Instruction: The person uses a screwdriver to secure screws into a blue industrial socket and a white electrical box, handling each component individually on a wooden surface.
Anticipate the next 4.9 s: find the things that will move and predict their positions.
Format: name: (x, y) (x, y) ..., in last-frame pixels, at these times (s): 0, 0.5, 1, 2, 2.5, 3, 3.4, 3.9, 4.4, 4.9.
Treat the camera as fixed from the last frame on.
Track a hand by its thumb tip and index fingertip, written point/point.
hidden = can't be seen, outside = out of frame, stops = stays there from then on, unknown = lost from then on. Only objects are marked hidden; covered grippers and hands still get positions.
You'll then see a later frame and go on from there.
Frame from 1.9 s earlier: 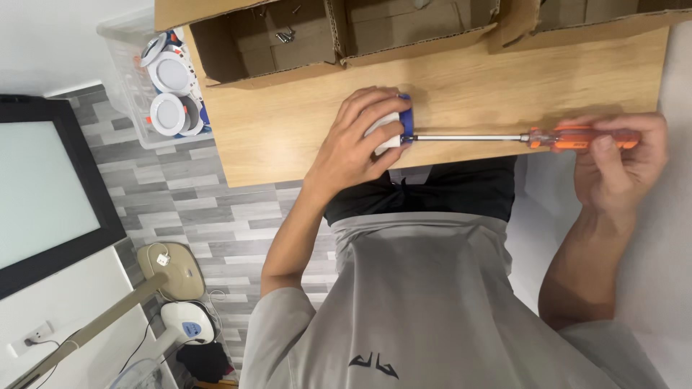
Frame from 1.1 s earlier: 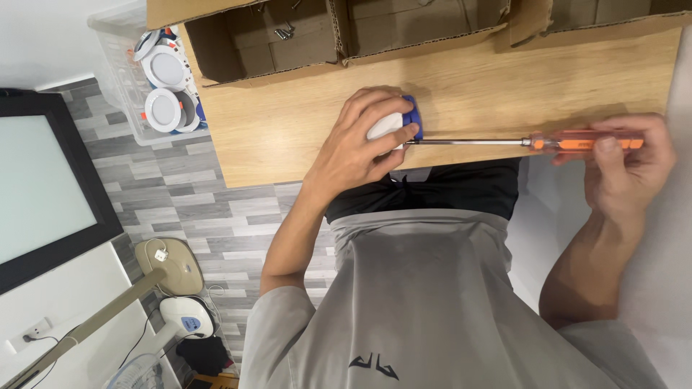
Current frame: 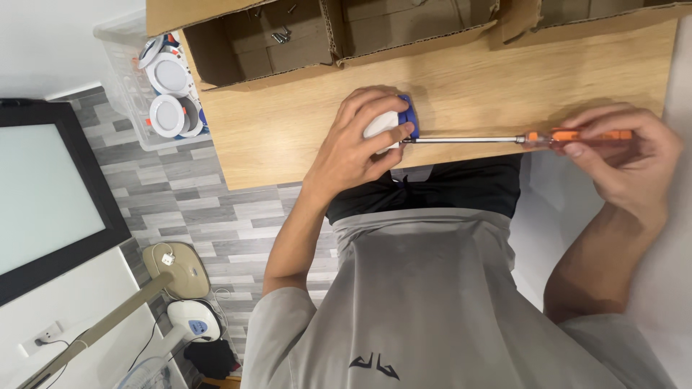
right hand: (567, 143)/(588, 133) (570, 125)/(578, 117) (585, 113)/(566, 122) (551, 154)/(579, 122) (564, 137)/(562, 131) (577, 121)/(556, 133) (557, 153)/(570, 137) (555, 143)/(577, 131) (581, 120)/(560, 123) (551, 143)/(574, 138)

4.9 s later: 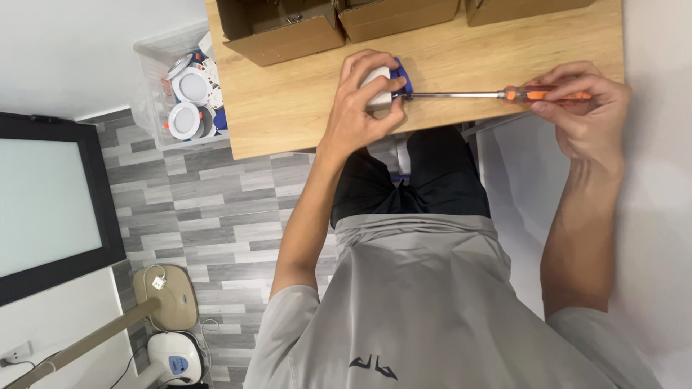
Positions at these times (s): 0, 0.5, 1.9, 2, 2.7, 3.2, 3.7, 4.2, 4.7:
orange-handled screwdriver: (500, 95) (502, 93) (515, 96) (518, 98) (523, 70) (497, 55) (489, 56) (498, 35) (522, 29)
blue industrial socket with flip lid: (401, 79) (402, 80) (404, 90) (404, 91) (397, 90) (397, 90) (403, 83) (420, 56) (459, 22)
white electrical box: (377, 88) (379, 87) (385, 100) (385, 101) (374, 94) (374, 94) (385, 85) (415, 72) (415, 76)
small metal screw: (398, 95) (397, 94) (401, 93) (403, 94) (352, 37) hidden hidden hidden hidden
left hand: (402, 98)/(400, 88) (394, 101)/(400, 90) (399, 95)/(396, 94) (399, 94)/(396, 93) (348, 47)/(347, 44) (375, 52)/(355, 61) (416, 115)/(410, 60) (436, 92)/(441, 26) (467, 70)/(478, 14)
right hand: (529, 106)/(549, 98) (539, 87)/(540, 84) (547, 105)/(569, 105) (548, 106)/(570, 107) (555, 78)/(574, 77) (523, 64)/(539, 42) (515, 65)/(527, 47) (515, 46)/(528, 30) (535, 44)/(547, 37)

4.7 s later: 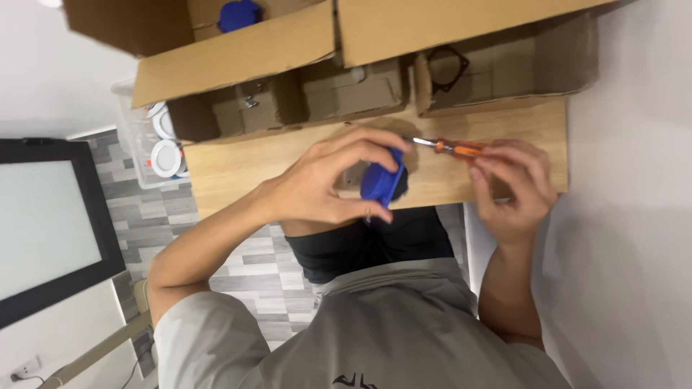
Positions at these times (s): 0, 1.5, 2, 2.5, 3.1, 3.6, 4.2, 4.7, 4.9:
orange-handled screwdriver: (454, 149) (486, 124) (474, 7) (346, 83) (320, 95) (293, 87) (285, 110) (279, 109) (270, 114)
blue industrial socket with flip lid: (383, 179) outside outside outside outside outside outside outside outside
left hand: (394, 219)/(401, 169) outside outside outside outside outside outside outside outside
right hand: (467, 164)/(477, 161) (499, 122)/(484, 119) (468, 19)/(463, 60) (408, 63)/(342, 81) (363, 76)/(314, 95) (346, 85)/(280, 92) (328, 86)/(274, 113) (300, 85)/(275, 108) (310, 84)/(257, 116)

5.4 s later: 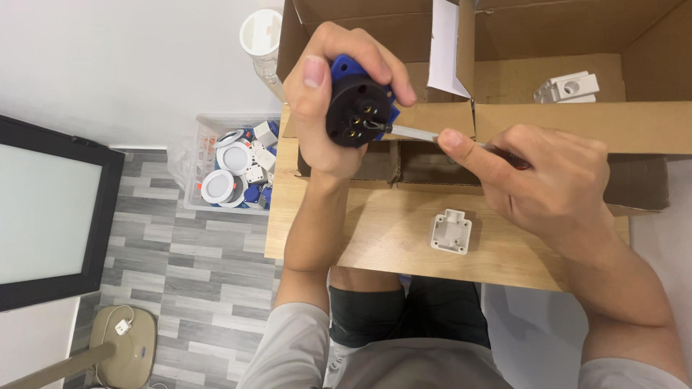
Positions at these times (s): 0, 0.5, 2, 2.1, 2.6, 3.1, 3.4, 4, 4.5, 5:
orange-handled screwdriver: (452, 140) (454, 144) (471, 150) (471, 148) (472, 147) (459, 158) (534, 126) (657, 86) (656, 90) (612, 96)
blue industrial socket with flip lid: (359, 104) (359, 103) (365, 100) (371, 101) (381, 102) (362, 129) (302, 93) (329, 68) (315, 55) (411, 58)
left hand: (317, 60)/(379, 76) (310, 58)/(378, 72) (299, 59)/(375, 58) (309, 64)/(381, 63) (316, 71)/(385, 62) (297, 106)/(376, 91) (210, 83)/(291, 44) (380, 115)/(314, 1) (366, 95)/(285, 3) (369, 67)/(406, 11)
right hand: (491, 129)/(448, 138) (489, 133)/(451, 139) (544, 141)/(466, 147) (537, 139)/(463, 146) (516, 127)/(460, 141) (501, 145)/(455, 155) (551, 115)/(538, 105) (660, 98)/(653, 52) (660, 99)/(655, 56) (606, 89)/(627, 52)

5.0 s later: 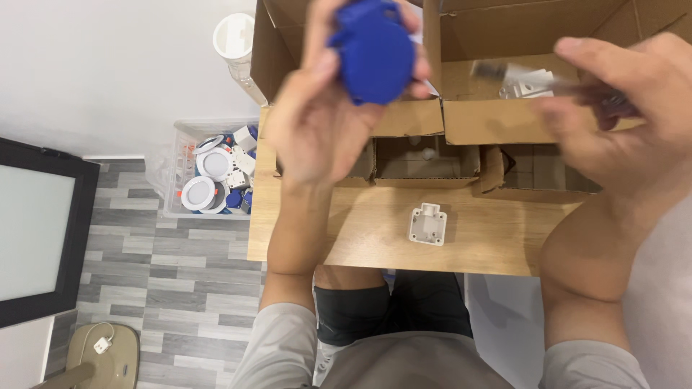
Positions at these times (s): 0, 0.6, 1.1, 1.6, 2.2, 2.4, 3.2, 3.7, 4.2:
orange-handled screwdriver: (562, 86) (468, 156) (538, 118) (606, 68) (480, 175) (484, 175) (477, 162) (473, 162) (468, 160)
blue industrial socket with flip lid: (373, 52) (453, 87) (446, 101) (453, 101) (444, 101) (445, 103) (443, 95) stops
left hand: (334, 61)/(366, 8) (437, 65)/(486, 24) (414, 48)/(487, 48) (419, 47)/(496, 53) (409, 48)/(484, 41) (407, 53)/(485, 45) (421, 61)/(481, 39) stops
right hand: (557, 80)/(572, 46) (435, 116)/(465, 57) (511, 123)/(477, 69) (543, 69)/(495, 90) (426, 152)/(454, 84) (426, 154)/(455, 87) (424, 125)/(453, 81) (426, 116)/(451, 80) (429, 101)/(451, 78)

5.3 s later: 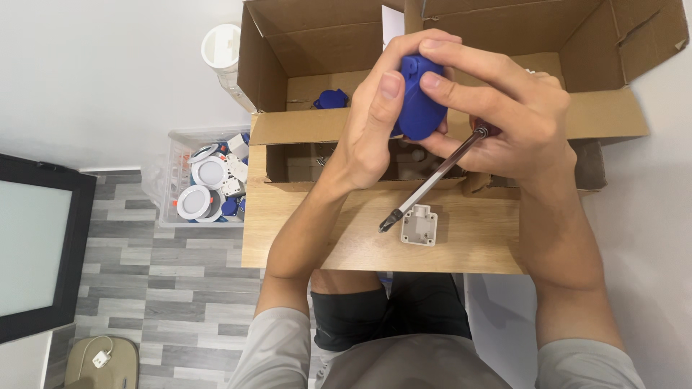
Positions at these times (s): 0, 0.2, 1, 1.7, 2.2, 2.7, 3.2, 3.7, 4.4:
orange-handled screwdriver: (449, 163) (449, 163) (450, 162) (452, 162) (453, 162) (466, 149) (482, 134) (455, 155) (503, 109)
blue industrial socket with flip lid: (421, 98) (421, 98) (422, 99) (423, 99) (422, 99) (422, 114) (425, 101) (420, 88) (420, 75)
left hand: (395, 76)/(450, 44) (395, 77)/(450, 43) (396, 78)/(449, 44) (398, 78)/(450, 44) (397, 77)/(452, 47) (386, 66)/(468, 60) (385, 58)/(459, 49) (405, 80)/(431, 13) (447, 116)/(418, 29)
right hand: (408, 110)/(427, 85) (409, 108)/(429, 86) (409, 111)/(428, 85) (409, 109)/(429, 85) (409, 112)/(430, 87) (493, 127)/(457, 92) (453, 135)/(441, 73) (412, 114)/(431, 74) (455, 80)/(475, 49)

